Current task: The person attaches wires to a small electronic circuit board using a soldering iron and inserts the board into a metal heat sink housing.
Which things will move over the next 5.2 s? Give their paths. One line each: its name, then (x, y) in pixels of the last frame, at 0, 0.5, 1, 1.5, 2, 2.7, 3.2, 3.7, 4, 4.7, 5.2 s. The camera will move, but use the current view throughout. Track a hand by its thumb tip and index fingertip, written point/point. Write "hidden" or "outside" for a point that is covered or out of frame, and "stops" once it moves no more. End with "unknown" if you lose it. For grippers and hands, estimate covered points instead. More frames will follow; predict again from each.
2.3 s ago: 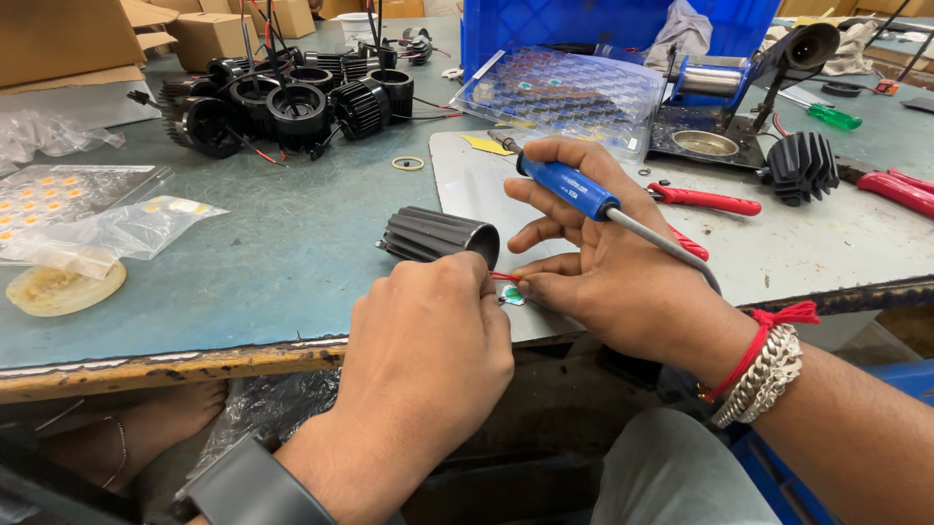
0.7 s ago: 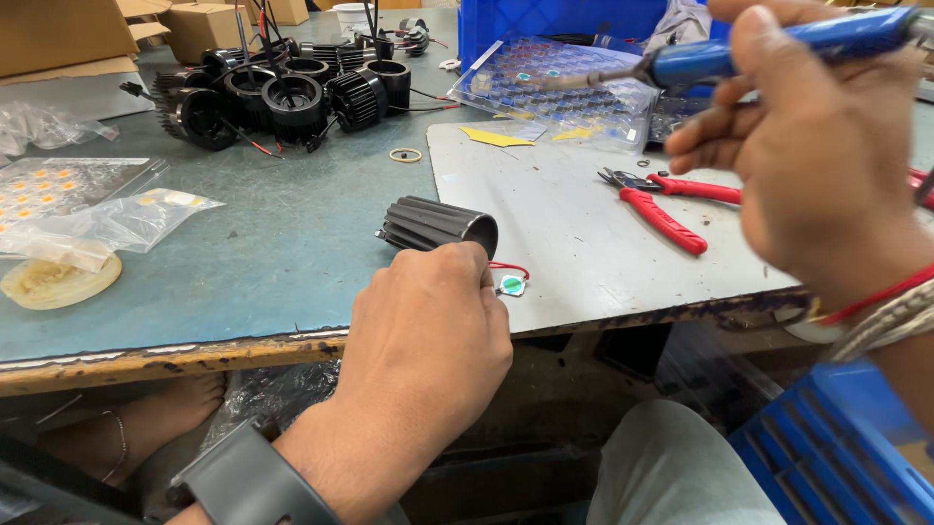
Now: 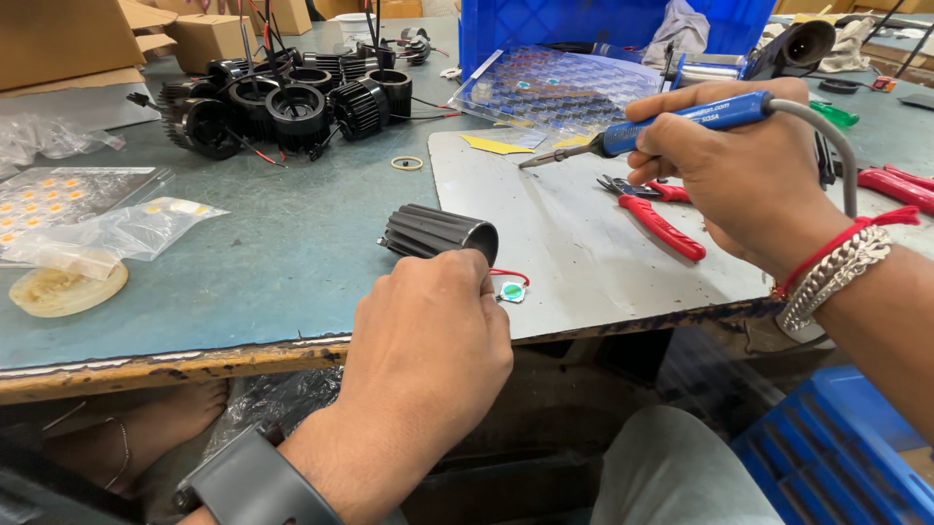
blue soldering iron: (630, 136) (719, 84) (765, 196) (742, 207) (751, 202) (745, 209) (737, 213) (757, 197) (739, 209) (745, 206) (754, 197)
right hand: (648, 122)/(634, 115) (763, 84)/(745, 75) (865, 168)/(834, 165) (853, 185)/(797, 178) (857, 178)/(820, 170) (837, 192)/(816, 174) (835, 201)/(808, 181) (841, 187)/(823, 163) (825, 194)/(805, 175) (834, 193)/(815, 172) (836, 182)/(820, 165)

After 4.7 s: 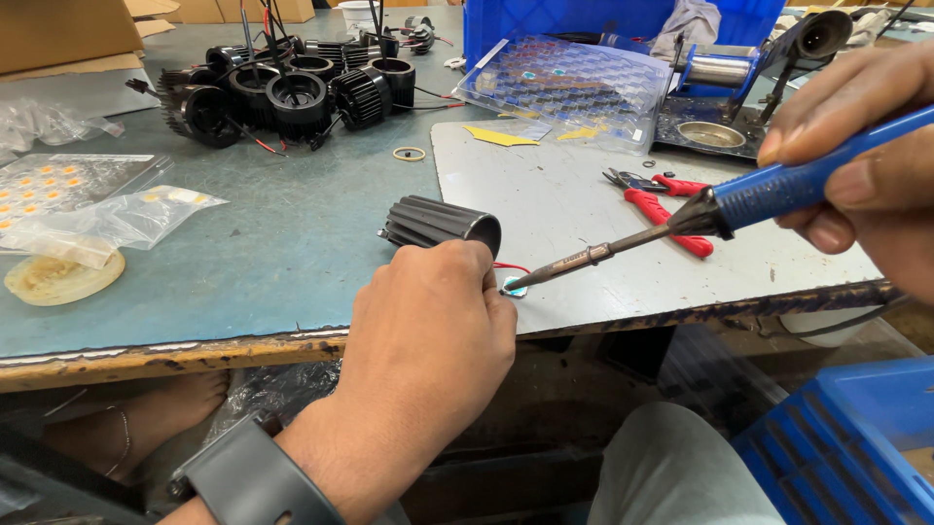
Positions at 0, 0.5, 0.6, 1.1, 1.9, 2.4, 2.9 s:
blue soldering iron: (752, 197) (761, 188) (755, 193) (748, 193) (762, 188) (793, 166) outside
right hand: (844, 183)/(825, 162) (846, 173)/(830, 155) (842, 175)/(826, 158) (838, 179)/(826, 159) (850, 171)/(842, 157) (853, 162)/(853, 147) (869, 66)/(882, 50)

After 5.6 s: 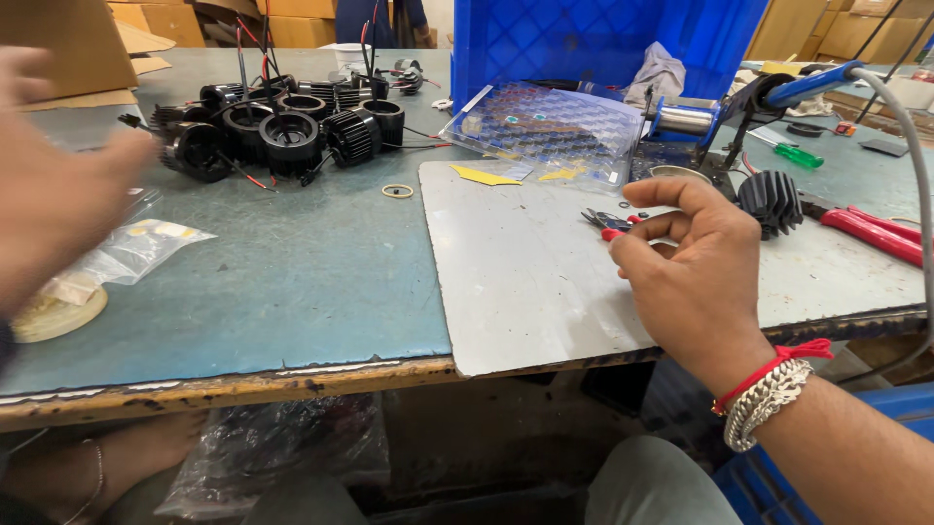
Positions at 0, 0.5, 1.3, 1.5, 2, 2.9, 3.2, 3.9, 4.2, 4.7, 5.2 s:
black finned heat sink housing with wires: (769, 203) (779, 200) (789, 197) (719, 190) (440, 249) (358, 252) (356, 251) (390, 254) (383, 262) (373, 280) (373, 286)
small white and green LED board: (539, 117) (539, 117) (539, 117) (539, 117) (539, 117) hidden hidden (554, 276) (549, 298) (537, 311) (535, 307)
left hand: (176, 155)/(86, 73) (412, 240)/(368, 165) (405, 241)/(364, 181) (406, 225)/(366, 172) (482, 188)/(466, 170) (411, 255)/(424, 228) (413, 255)/(423, 236) (431, 269)/(441, 247) (456, 275)/(450, 268) (457, 280)/(455, 282) (457, 270)/(454, 272)
right hand: (618, 234)/(624, 195) (714, 172)/(727, 146) (776, 198)/(820, 156) (721, 186)/(742, 139) (495, 237)/(480, 207) (542, 111)/(574, 99) (547, 103)/(560, 102) (562, 276)/(564, 267) (561, 298)/(556, 282) stops

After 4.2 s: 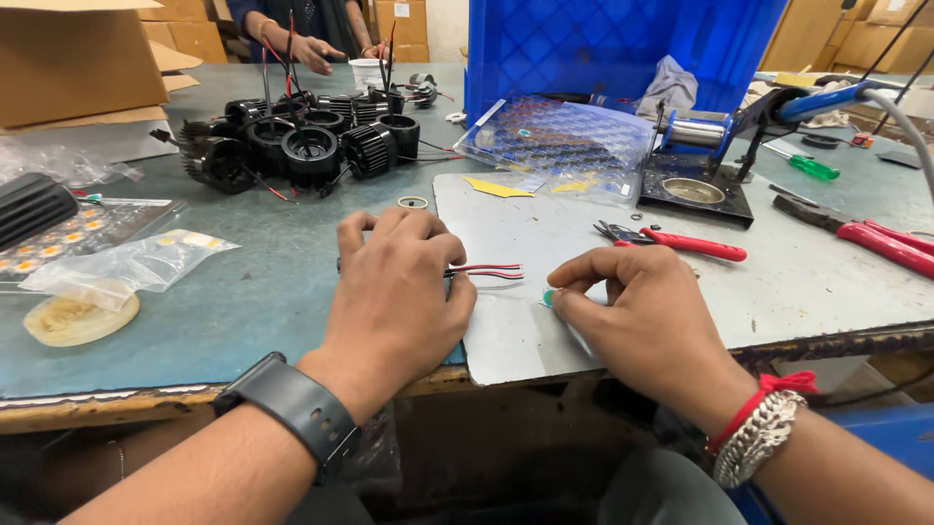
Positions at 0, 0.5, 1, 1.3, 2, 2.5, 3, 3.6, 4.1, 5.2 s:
black finned heat sink housing with wires: (391, 265) (382, 281) (383, 287) (382, 283) (382, 280) (384, 281) (383, 281) (379, 279) (378, 277) (373, 274)
small white and green LED board: (550, 298) (539, 313) stops
left hand: (461, 277)/(456, 271) (462, 282)/(461, 284) (461, 272)/(459, 274) (459, 268)/(458, 270) (462, 279)/(463, 281) (461, 281)/(459, 279) (459, 273)/(458, 263) (460, 285)/(458, 279) (478, 283)/(480, 282) (467, 266)/(460, 275)

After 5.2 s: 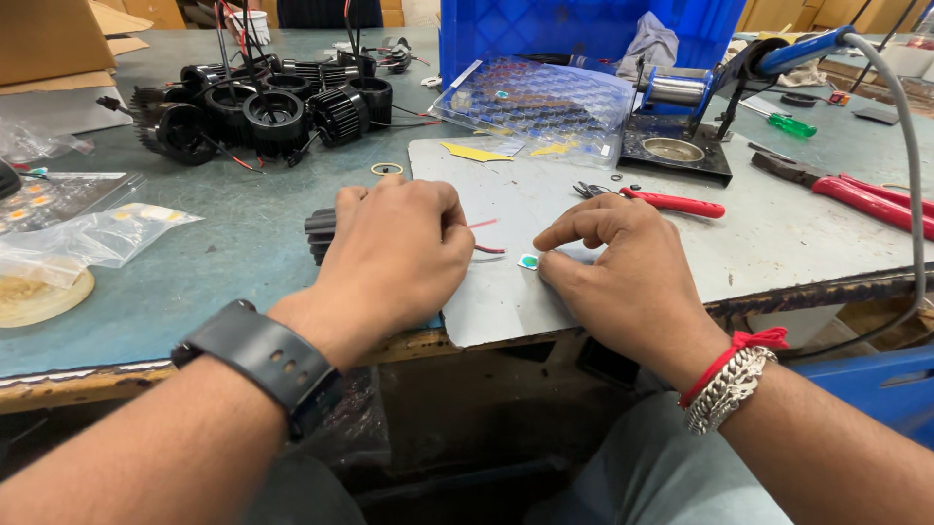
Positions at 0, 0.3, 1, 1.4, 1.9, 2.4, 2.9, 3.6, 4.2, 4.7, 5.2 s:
blue soldering iron: (776, 60) (776, 60) (776, 60) (776, 60) (776, 60) (776, 60) (776, 60) (776, 60) (774, 57) (824, 35) hidden
left hand: (460, 228)/(453, 239) (466, 246)/(459, 254) (471, 243)/(471, 241) (469, 238)/(475, 229) (484, 255)/(464, 249) (465, 262)/(468, 263) (476, 261)/(478, 270) (482, 274)/(481, 277) (487, 276)/(484, 277) (493, 279)/(487, 278) (494, 278)/(490, 276)
right hand: (550, 257)/(543, 245) (550, 257)/(544, 245) (548, 262)/(541, 255) (546, 265)/(533, 259) (531, 272)/(516, 252) (532, 274)/(520, 259) (535, 271)/(517, 261) (534, 266)/(522, 260) (751, 50)/(765, 59) (798, 41)/(840, 35) unknown

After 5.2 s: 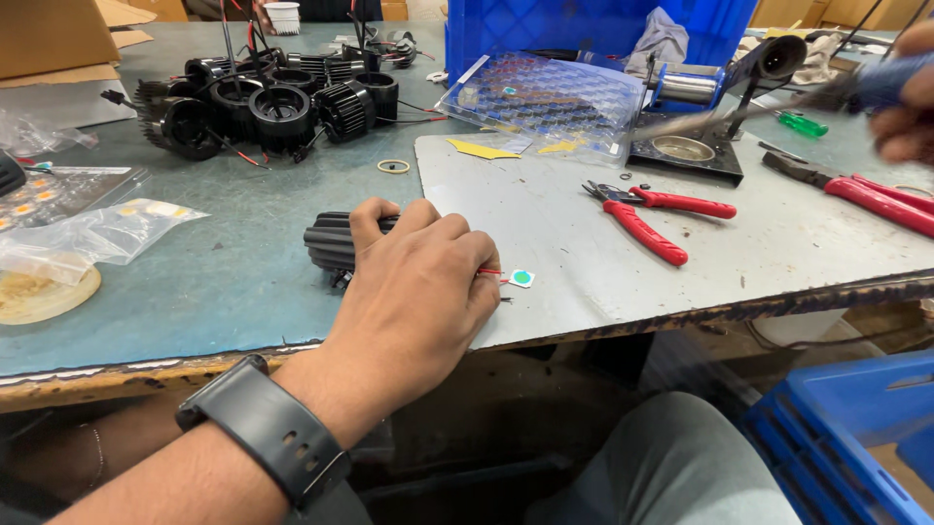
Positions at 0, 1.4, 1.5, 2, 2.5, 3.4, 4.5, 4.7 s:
blue soldering iron: hidden (717, 194) (722, 184) (711, 202) (740, 169) (543, 182) stops
left hand: (492, 282)/(488, 279) (496, 280)/(491, 278) (496, 282)/(492, 279) (496, 283)/(491, 280) (495, 284)/(491, 279) (488, 282)/(482, 278) (469, 266)/(476, 265) (466, 268)/(474, 267)

